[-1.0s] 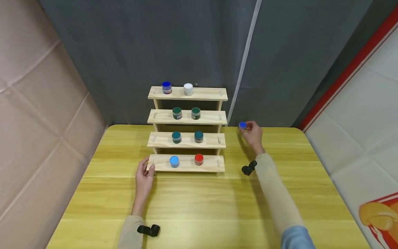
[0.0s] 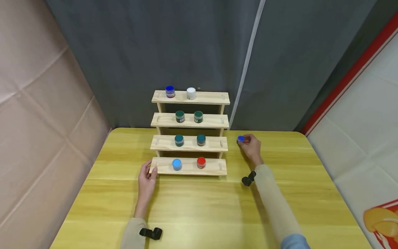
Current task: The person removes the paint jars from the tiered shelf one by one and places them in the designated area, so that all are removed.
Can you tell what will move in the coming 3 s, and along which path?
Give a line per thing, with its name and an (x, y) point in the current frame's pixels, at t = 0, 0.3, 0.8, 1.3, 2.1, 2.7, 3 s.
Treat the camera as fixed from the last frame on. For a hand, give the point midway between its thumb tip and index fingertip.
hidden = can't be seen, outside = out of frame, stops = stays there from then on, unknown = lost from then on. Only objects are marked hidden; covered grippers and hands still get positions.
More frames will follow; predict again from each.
right hand: (242, 140) (243, 139) (248, 127) (250, 115) (248, 98) (234, 91) (227, 89)

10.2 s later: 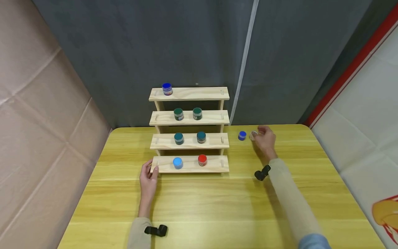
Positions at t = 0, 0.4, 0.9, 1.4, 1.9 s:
right hand: (257, 130) (258, 120) (254, 107) (242, 92) (222, 81)

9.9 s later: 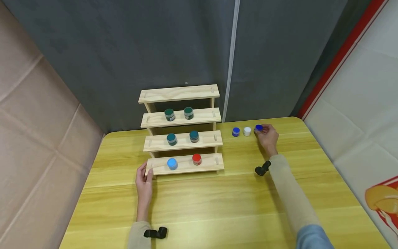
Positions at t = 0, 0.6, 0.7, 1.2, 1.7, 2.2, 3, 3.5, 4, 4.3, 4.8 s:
right hand: (261, 128) (261, 129) (261, 128) (260, 121) (254, 119) (245, 117) (222, 112) (205, 109) (191, 110) (189, 110) (188, 112)

